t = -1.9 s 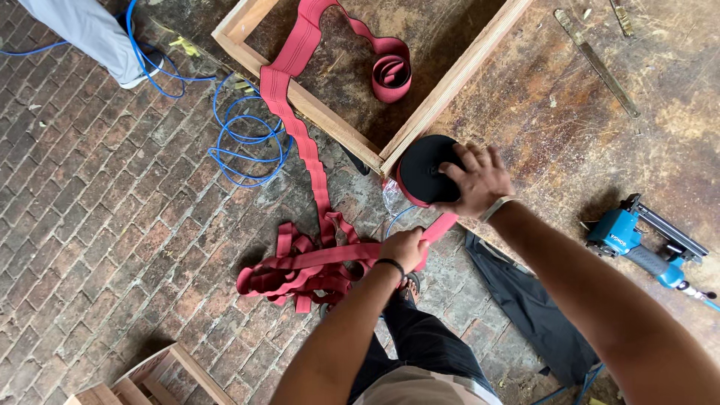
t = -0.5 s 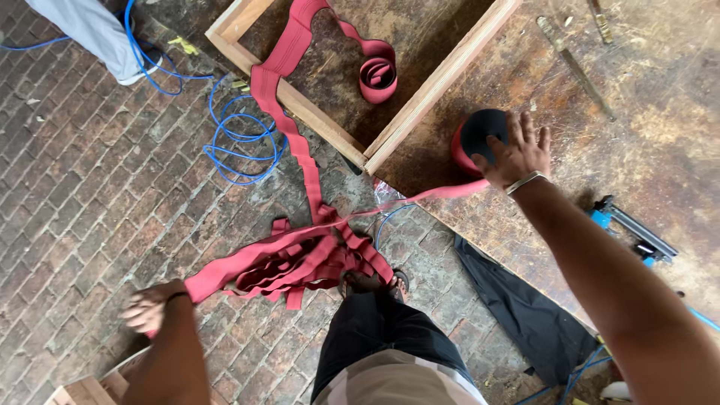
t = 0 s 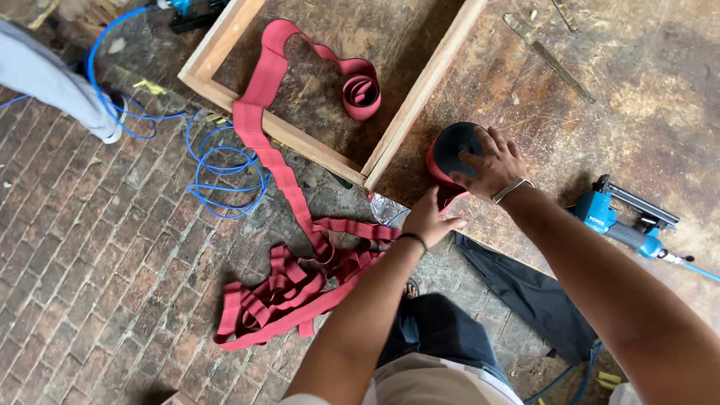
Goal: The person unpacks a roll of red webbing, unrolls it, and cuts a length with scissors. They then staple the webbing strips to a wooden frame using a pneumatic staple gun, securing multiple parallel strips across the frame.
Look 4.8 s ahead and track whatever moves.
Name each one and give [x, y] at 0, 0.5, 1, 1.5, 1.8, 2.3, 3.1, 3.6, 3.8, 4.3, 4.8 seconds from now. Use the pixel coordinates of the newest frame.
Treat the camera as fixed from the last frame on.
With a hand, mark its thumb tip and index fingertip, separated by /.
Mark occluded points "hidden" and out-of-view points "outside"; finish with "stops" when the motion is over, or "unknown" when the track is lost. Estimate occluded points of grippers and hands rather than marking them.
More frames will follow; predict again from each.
long red webbing strip: [304, 281] [276, 281] [305, 278] [306, 276] [298, 283] [282, 297] [304, 270] [300, 268] [286, 279] [291, 284] [277, 288]
webbing roll with grey tube core: [457, 152] [456, 152] [451, 154] [457, 159] [447, 162] [441, 158] [442, 163] [445, 159] [450, 163] [438, 168] [442, 165]
left hand: [454, 219]/[435, 198] [231, 263]/[212, 266] [429, 224]/[408, 202] [356, 228]/[335, 212] [434, 216]/[424, 211] [308, 253]/[285, 244] [286, 228]/[256, 232] [292, 247]/[278, 251] [234, 278]/[216, 290] [423, 221]/[414, 219] [320, 226]/[306, 214]
right hand: [453, 177]/[460, 156] [453, 169]/[460, 148] [460, 174]/[458, 154] [454, 175]/[459, 160] [452, 177]/[452, 159] [445, 178]/[450, 160] [450, 181]/[448, 162] [450, 180]/[451, 162] [447, 179]/[453, 163] [446, 182]/[445, 164] [445, 178]/[447, 163]

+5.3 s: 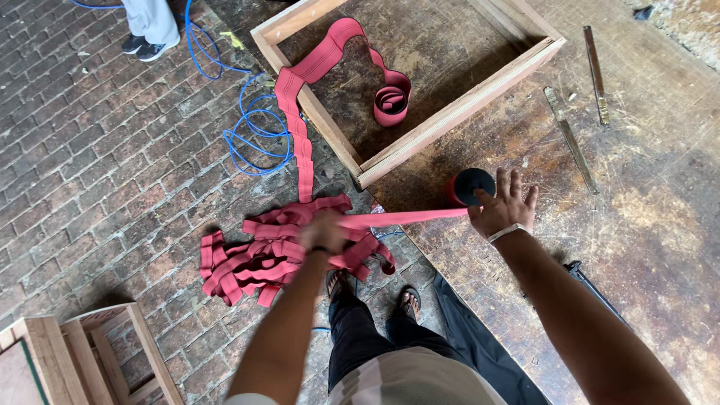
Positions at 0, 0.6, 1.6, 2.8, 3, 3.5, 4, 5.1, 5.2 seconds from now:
long red webbing strip: [276, 247] [292, 245] [285, 248] [294, 257] [296, 263] [264, 275] [278, 265] [295, 248] [296, 248]
webbing roll with grey tube core: [471, 188] [456, 193] [467, 186] [459, 195] [456, 199] [439, 198] [430, 200] [446, 182] [447, 176]
left hand: [339, 227]/[338, 219] [442, 240]/[432, 222] [347, 223]/[344, 223] [456, 258]/[456, 241] [441, 247]/[443, 238] [300, 241]/[284, 233] [418, 238]/[411, 236] [401, 228]/[415, 220] [363, 233]/[374, 222]
right hand: [470, 208]/[474, 191] [460, 209]/[462, 192] [461, 206]/[468, 189] [456, 212]/[459, 194] [461, 215]/[463, 195] [449, 210]/[452, 190] [440, 219]/[441, 195] [449, 207]/[449, 181] [449, 205]/[449, 179]

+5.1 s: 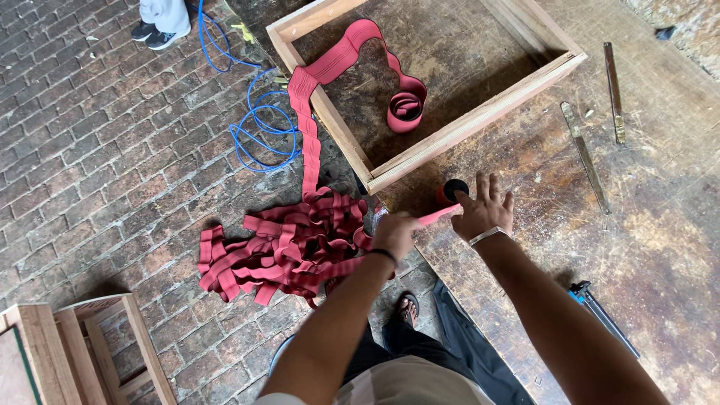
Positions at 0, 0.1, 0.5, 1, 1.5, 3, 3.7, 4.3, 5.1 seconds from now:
long red webbing strip: [292, 245] [294, 245] [306, 243] [304, 239] [307, 244] [260, 196] [156, 178] [217, 135] [381, 60]
webbing roll with grey tube core: [454, 191] [456, 185] [456, 185] [462, 182] [455, 181] [379, 193] stops
left hand: [403, 234]/[418, 227] [364, 236]/[376, 225] [265, 228]/[252, 227] [407, 224]/[422, 220] [224, 253]/[216, 255] [240, 206]/[234, 201] [40, 161]/[38, 143] [67, 47]/[66, 28] [340, 45]/[350, 20]
right hand: [454, 217]/[456, 190] [454, 215]/[457, 188] [452, 213]/[453, 186] [458, 213]/[456, 186] [455, 207]/[450, 179] [271, 238]/[283, 209] [252, 223]/[265, 213] [330, 235]/[336, 230] [443, 54]/[446, 50]

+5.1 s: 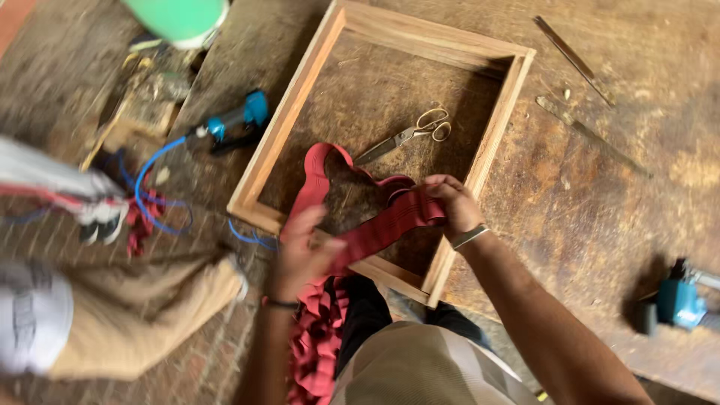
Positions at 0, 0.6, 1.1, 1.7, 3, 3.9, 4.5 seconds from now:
long red webbing strip: [377, 231] [390, 157] [405, 160] [326, 138] [399, 137] [452, 163] [339, 194]
webbing roll with grey tube core: [649, 318] [639, 244] [654, 270] hidden hidden hidden hidden
left hand: [330, 247]/[316, 215] [400, 161]/[409, 159] [414, 169]/[408, 178] [338, 135]/[345, 133] [425, 92]/[424, 98] [456, 122]/[452, 115] [337, 171]/[320, 170]
right hand: [429, 188]/[424, 179] [611, 254]/[625, 255] [633, 289]/[645, 297] [397, 182]/[397, 147] [433, 90]/[430, 89] [469, 135]/[470, 124] [372, 170]/[377, 168]

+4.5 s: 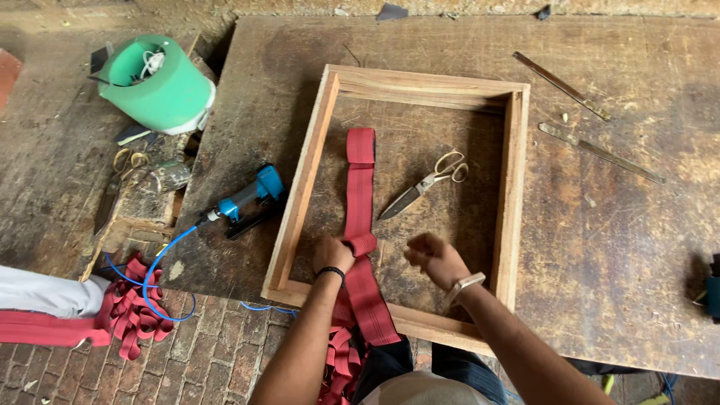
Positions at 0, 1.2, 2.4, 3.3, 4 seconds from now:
long red webbing strip: [362, 264] [139, 373] [162, 358] [221, 270] [243, 276]
brass-handled scissors: [425, 185] [319, 180] [257, 129] stops
rectangular wooden frame: [405, 202] [405, 202] [356, 202] [459, 172] [482, 177]
left hand: [359, 240]/[341, 238] outside [140, 358]/[135, 352] [199, 257]/[201, 252] [223, 258]/[223, 249]
right hand: [407, 253]/[410, 247] [292, 192]/[309, 184] [236, 226]/[255, 227] [586, 220]/[529, 238] [612, 219]/[558, 240]

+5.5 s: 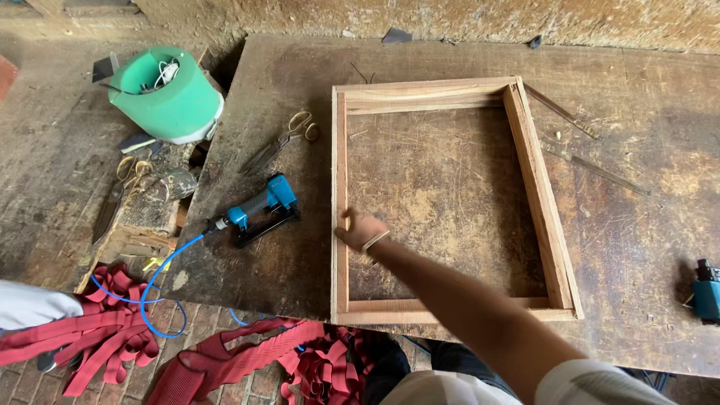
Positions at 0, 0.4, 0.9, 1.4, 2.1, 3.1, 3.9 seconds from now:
long red webbing strip: [253, 358] [261, 355] [385, 249] [443, 172] [377, 191] [378, 287] [360, 295]
rectangular wooden frame: [444, 202] [432, 206] [427, 216] stops
left hand: [211, 320]/[212, 312] [265, 279]/[273, 271] [391, 224]/[398, 211] [402, 119]/[393, 110] [382, 93]/[375, 74] [371, 388]/[349, 379] [275, 393]/[254, 360]
right hand: [335, 235]/[351, 219] [435, 332]/[442, 307] [422, 295]/[407, 289] [470, 215]/[463, 205] [480, 208]/[480, 198] [396, 216]/[382, 205] [394, 221]/[385, 205]

